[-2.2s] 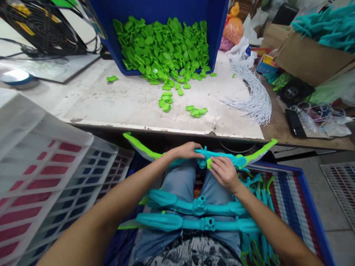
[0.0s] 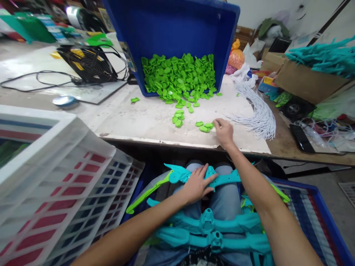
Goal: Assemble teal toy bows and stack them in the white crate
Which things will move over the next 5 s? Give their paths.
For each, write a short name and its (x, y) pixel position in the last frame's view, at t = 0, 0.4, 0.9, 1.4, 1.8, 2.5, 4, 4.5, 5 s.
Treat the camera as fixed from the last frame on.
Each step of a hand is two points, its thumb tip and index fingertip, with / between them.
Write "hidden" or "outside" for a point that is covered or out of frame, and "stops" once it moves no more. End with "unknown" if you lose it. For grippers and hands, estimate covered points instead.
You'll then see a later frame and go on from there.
green plastic cap: (210, 126) (225, 135) (214, 177) (212, 179) (210, 178) (204, 177) (213, 176) (213, 176) hidden
white bowstring: hidden hidden hidden hidden hidden (274, 134) (277, 177) (235, 194) (238, 223)
left hand: (212, 190)/(216, 173) (214, 188)/(211, 162) (214, 171)/(216, 169) (217, 175)/(214, 169) (215, 175)/(212, 169) (211, 170)/(208, 164) (270, 207)/(265, 208) (179, 164)/(178, 174) (200, 194)/(199, 197)
right hand: (214, 123)/(212, 124) (223, 134)/(223, 131) (214, 182)/(212, 178) (211, 180)/(213, 164) (208, 180)/(208, 166) (270, 137)/(273, 139) (277, 213)/(281, 202) (286, 203)/(293, 191) (195, 181)/(185, 169)

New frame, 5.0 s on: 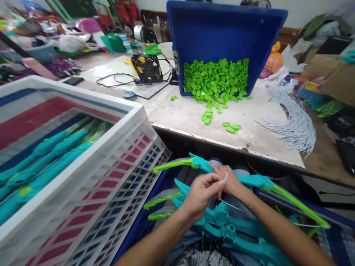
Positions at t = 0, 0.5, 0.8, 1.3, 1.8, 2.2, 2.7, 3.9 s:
teal toy bow: (230, 177) (230, 177) (230, 176) (228, 177) (221, 187) (209, 188) (208, 188) (223, 194)
white bowstring: (261, 216) (214, 177) (215, 174) (213, 175) (208, 190) (201, 194) hidden (223, 208)
left hand: (227, 182)/(224, 186) (179, 145)/(181, 146) (181, 140)/(184, 143) (186, 141)/(181, 136) (174, 153)/(174, 151) (172, 156)/(172, 153) (167, 144)/(170, 149) (170, 153)/(174, 151)
right hand: (215, 176)/(207, 163) (224, 178)/(215, 168) (223, 178)/(216, 168) (224, 179)/(216, 170) (180, 150)/(176, 147) (170, 150)/(176, 153) (163, 157)/(165, 159) (171, 151)/(168, 153)

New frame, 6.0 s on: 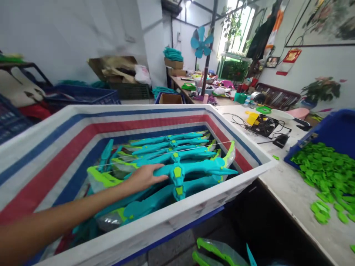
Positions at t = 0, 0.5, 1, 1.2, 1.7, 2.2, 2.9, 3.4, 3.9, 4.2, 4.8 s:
teal toy bow: (177, 172) (188, 189) (212, 185) (212, 185) hidden hidden hidden hidden hidden hidden hidden
green plastic cap: (177, 171) (188, 188) (213, 183) (213, 183) hidden hidden hidden hidden hidden hidden hidden
white bowstring: (177, 153) (165, 171) hidden hidden hidden hidden hidden hidden hidden hidden hidden
left hand: (168, 176)/(164, 167) (168, 190)/(163, 182) outside outside outside outside outside outside outside outside outside

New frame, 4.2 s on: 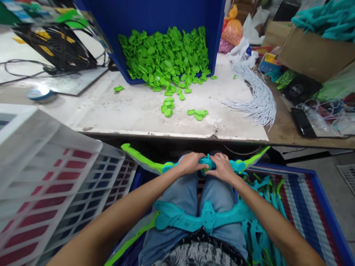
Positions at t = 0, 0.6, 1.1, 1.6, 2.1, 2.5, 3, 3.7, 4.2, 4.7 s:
teal toy bow: (207, 163) (205, 168) (208, 166) (208, 166) (208, 166) (208, 166) (208, 166) (206, 170) (205, 184) (204, 171)
teal toy bow: (208, 217) (208, 217) (209, 218) (213, 194) (212, 194) (212, 192) (212, 192) (202, 214) stops
green plastic cap: (205, 171) (206, 171) (208, 167) (208, 167) (208, 167) (208, 167) (208, 167) (206, 170) (204, 190) hidden
green plastic cap: hidden (201, 111) (227, 131) (222, 177) (212, 199) (212, 199) hidden hidden hidden hidden
left hand: (207, 167)/(206, 160) (207, 166)/(205, 153) (204, 236)/(209, 209) (212, 198)/(207, 197) (213, 193)/(205, 192) (214, 198)/(205, 193) (215, 198)/(205, 192) (194, 234)/(202, 217) (195, 188)/(195, 183) (191, 182)/(201, 169)
right hand: (205, 172)/(206, 159) (201, 110)/(198, 108) (224, 134)/(224, 127) (222, 183)/(219, 173) (214, 205)/(208, 198) (210, 202)/(214, 184) (209, 202)/(212, 186) (220, 172)/(217, 164) (218, 179)/(216, 176) (205, 117)/(203, 118)

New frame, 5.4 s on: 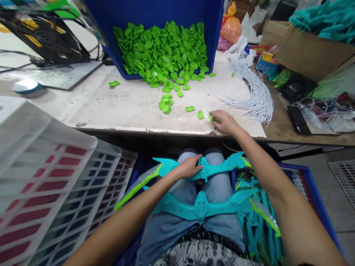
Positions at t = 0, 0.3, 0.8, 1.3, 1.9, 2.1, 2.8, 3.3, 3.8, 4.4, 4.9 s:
green plastic cap: (211, 117) (208, 144) (202, 167) (204, 170) (204, 168) stops
green plastic cap: (190, 109) (190, 109) (190, 109) (190, 109) (187, 109) (196, 113) (218, 125) (222, 122) (221, 124) (200, 205) (200, 205)
left hand: (201, 166)/(203, 154) (202, 163)/(204, 160) (205, 165)/(204, 165) (205, 166)/(204, 160) (203, 162)/(203, 153) (202, 192)/(204, 185) (200, 202)/(203, 188) (200, 204)/(203, 187) (200, 202)/(205, 187) (200, 198)/(204, 187) (203, 201)/(203, 190)
right hand: (214, 121)/(210, 120) (208, 148)/(205, 142) (202, 171)/(198, 167) (202, 174)/(200, 154) (189, 111)/(185, 108) (191, 113)/(184, 111) (222, 122)/(220, 117) (224, 127)/(222, 124) (221, 128)/(220, 125) (202, 213)/(197, 205) (200, 208)/(200, 190)

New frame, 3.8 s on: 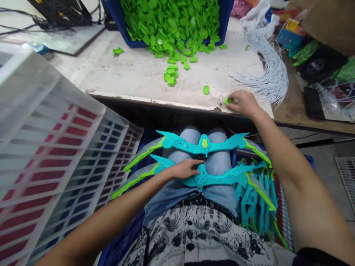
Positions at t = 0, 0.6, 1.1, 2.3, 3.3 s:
teal toy bow: (201, 177) (200, 175) (199, 174) (194, 172) (194, 172)
green plastic cap: (227, 101) (199, 175) (199, 175) (193, 172) (193, 172)
white bowstring: hidden hidden hidden (277, 97) (274, 143)
left hand: (200, 172)/(205, 162) (200, 169)/(204, 162) (202, 172)/(203, 164) (206, 150)/(206, 140) (253, 186)/(255, 185)
right hand: (226, 105)/(226, 102) (200, 181)/(196, 175) (199, 177)/(200, 163) (271, 104)/(277, 100) (274, 189)/(271, 188)

